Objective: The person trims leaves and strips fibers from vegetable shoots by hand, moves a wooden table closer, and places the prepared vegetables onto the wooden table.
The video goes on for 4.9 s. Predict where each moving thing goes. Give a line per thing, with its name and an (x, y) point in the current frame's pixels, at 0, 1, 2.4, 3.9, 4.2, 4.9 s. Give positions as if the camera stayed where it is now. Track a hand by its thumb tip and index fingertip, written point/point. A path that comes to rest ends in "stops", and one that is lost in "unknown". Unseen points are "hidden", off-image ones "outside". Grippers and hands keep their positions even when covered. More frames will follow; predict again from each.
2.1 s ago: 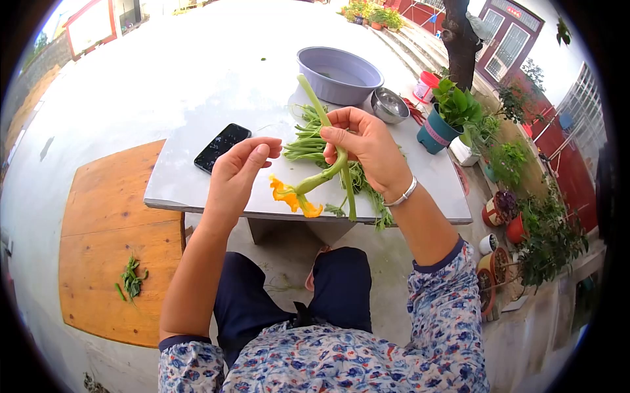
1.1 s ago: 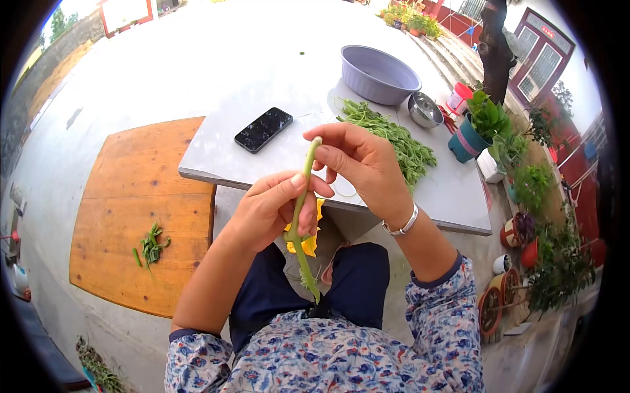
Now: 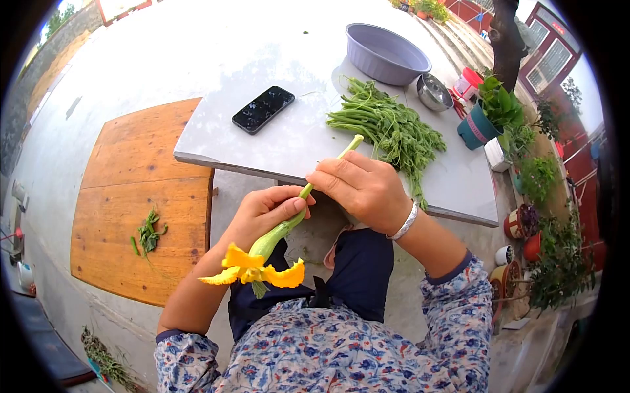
thick green squash stem: (309, 189) (303, 172) (282, 176) (186, 220) (163, 250) (165, 274)
yellow squash blossom: (254, 263) (314, 259) (316, 234) (237, 191) (161, 225) (163, 253)
left hand: (305, 203)/(313, 202) (295, 187)/(301, 180) (292, 180)/(293, 186) (180, 218)/(195, 205) (157, 256)/(168, 235) (158, 252)/(170, 248)
right hand: (330, 191)/(315, 175) (296, 194)/(296, 197) (301, 213)/(298, 206) (242, 147)/(236, 143) (157, 191)/(165, 191) (167, 239)/(143, 238)

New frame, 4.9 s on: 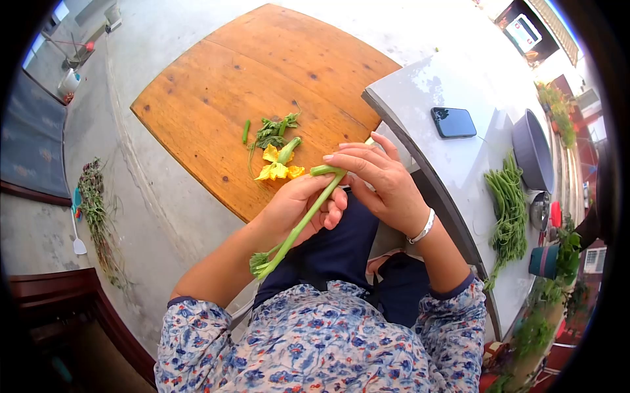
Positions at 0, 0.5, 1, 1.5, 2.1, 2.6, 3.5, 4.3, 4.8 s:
thick green squash stem: (320, 201) (373, 223) (409, 213) (432, 220) (441, 230) (446, 246) (465, 232) (445, 237) (444, 256)
left hand: (325, 172)/(344, 180) (381, 205)/(385, 243) (404, 208)/(419, 233) (425, 216)/(429, 234) (433, 227)/(433, 237) (432, 247)/(430, 241) (452, 219)/(453, 216) (440, 240)/(440, 238) (428, 223)/(427, 230)
right hand: (359, 172)/(338, 151) (413, 236)/(408, 217) (433, 235)/(429, 225) (447, 242)/(446, 233) (449, 242)/(450, 233) (450, 250)/(455, 245) (468, 240)/(468, 235) (448, 246)/(449, 240) (453, 224)/(438, 235)

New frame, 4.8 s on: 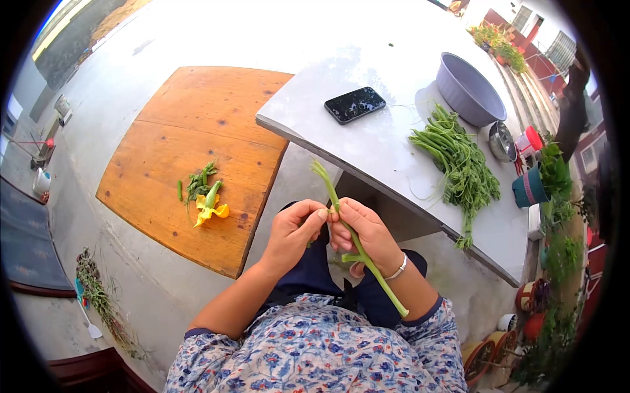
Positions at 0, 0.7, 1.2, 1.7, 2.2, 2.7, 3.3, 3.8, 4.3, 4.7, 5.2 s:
thick green squash stem: (354, 238) (364, 218) (345, 220) (480, 234) (362, 239) hidden hidden hidden hidden hidden hidden
leafy green shoot with tendrils: hidden hidden hidden hidden hidden hidden hidden hidden hidden (455, 154) (479, 149)
left hand: (322, 213)/(328, 219) (313, 192)/(329, 194) (291, 180)/(302, 182) (193, 168)/(193, 155) (299, 295)/(307, 284) (303, 303)/(299, 301) (330, 310)/(321, 303) (337, 293)/(332, 286) (412, 200)/(412, 196) (423, 177)/(426, 170) (432, 170)/(441, 148)
right hand: (345, 204)/(334, 220) (353, 197)/(344, 198) (337, 227)/(342, 220) (501, 224)/(474, 222) (364, 247)/(360, 238) (365, 266)/(367, 249) (396, 302)/(400, 311) (382, 312)/(391, 311) (444, 161)/(445, 156) (456, 165)/(453, 157) (480, 128)/(477, 129)

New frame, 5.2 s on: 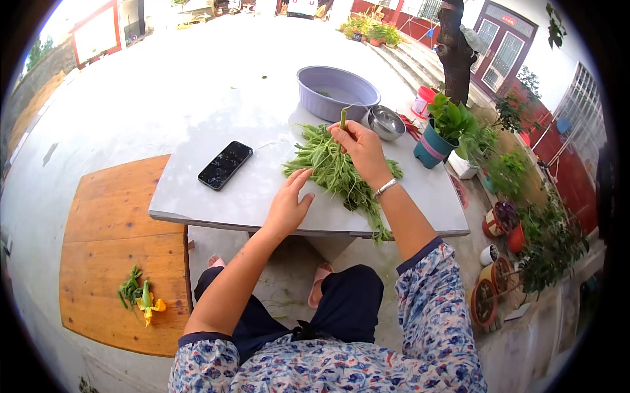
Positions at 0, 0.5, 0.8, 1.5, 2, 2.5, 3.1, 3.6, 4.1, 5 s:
leafy green shoot with tendrils: (345, 152) (286, 217) (272, 247) (276, 252) (241, 237) (217, 238) (265, 273) (268, 275) (262, 285) (266, 274)
left hand: (310, 194)/(310, 170) (273, 199)/(283, 198) (269, 229)/(272, 224) (274, 229)/(281, 224) (219, 204)/(232, 201) (192, 198)/(209, 193) (263, 237)/(266, 242) (265, 258)/(272, 257) (270, 263)/(274, 260) (264, 260)/(266, 256)
right hand: (336, 133)/(336, 135) (285, 206)/(279, 181) (276, 244)/(267, 212) (284, 226)/(289, 221) (293, 303)/(296, 298) (296, 290)/(302, 290) (274, 244)/(271, 233) (283, 240)/(278, 235) (284, 253)/(284, 252) (279, 240)/(273, 240)

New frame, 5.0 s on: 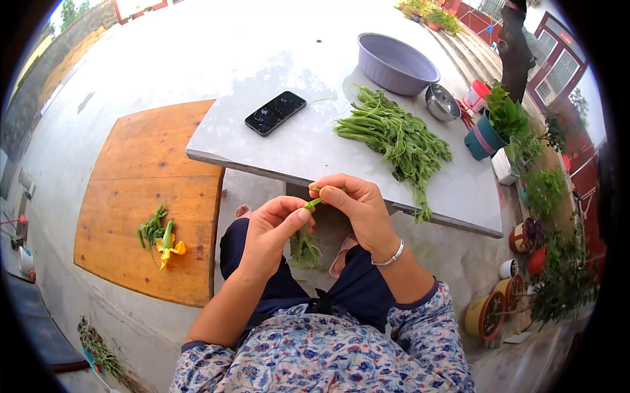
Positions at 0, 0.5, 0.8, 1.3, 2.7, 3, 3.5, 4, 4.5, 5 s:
leafy green shoot with tendrils: (303, 228) (303, 227) (301, 222) (261, 199) (307, 251) (303, 253) (292, 248) (261, 204) (232, 166) (261, 187)
left hand: (304, 212)/(307, 209) (307, 214)/(308, 208) (296, 201)/(296, 195) (228, 170)/(238, 169) (324, 221)/(324, 224) (321, 228)/(319, 228) (307, 219)/(310, 218) (239, 173)/(262, 174) (208, 125)/(240, 126) (250, 144)/(273, 150)
right hand: (325, 192)/(318, 192) (320, 214)/(323, 206) (312, 209)/(315, 204) (316, 228)/(319, 223) (342, 215)/(336, 213) (365, 202)/(356, 200) (339, 202)/(325, 189) (353, 226)/(347, 235) (338, 266)/(342, 264) (287, 214)/(281, 221)

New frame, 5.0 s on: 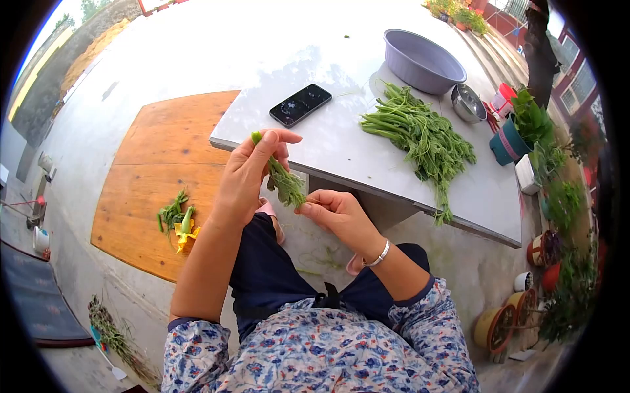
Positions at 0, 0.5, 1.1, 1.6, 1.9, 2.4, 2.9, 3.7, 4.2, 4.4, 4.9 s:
leafy green shoot with tendrils: (281, 177) (299, 211) (298, 201) (293, 200) (288, 215) (300, 208) (288, 215) (283, 239) (288, 215) (299, 203) (296, 204)
left hand: (270, 133)/(294, 140) (296, 154)/(331, 155) (299, 172)/(309, 167) (300, 178)/(303, 181) (297, 183)/(299, 195) (320, 194)/(314, 185) (301, 183)/(309, 189) (306, 214)/(312, 215) (296, 182)/(305, 183) (313, 179)/(320, 176) (322, 179)/(322, 180)
right hand: (305, 205)/(299, 213) (317, 184)/(314, 173) (308, 171)/(313, 170) (318, 180)/(311, 179) (320, 197)/(313, 198) (325, 185)/(318, 187) (340, 190)/(334, 192) (370, 140)/(358, 144) (368, 149)/(356, 151) (355, 159)/(344, 160) (336, 182)/(334, 174)

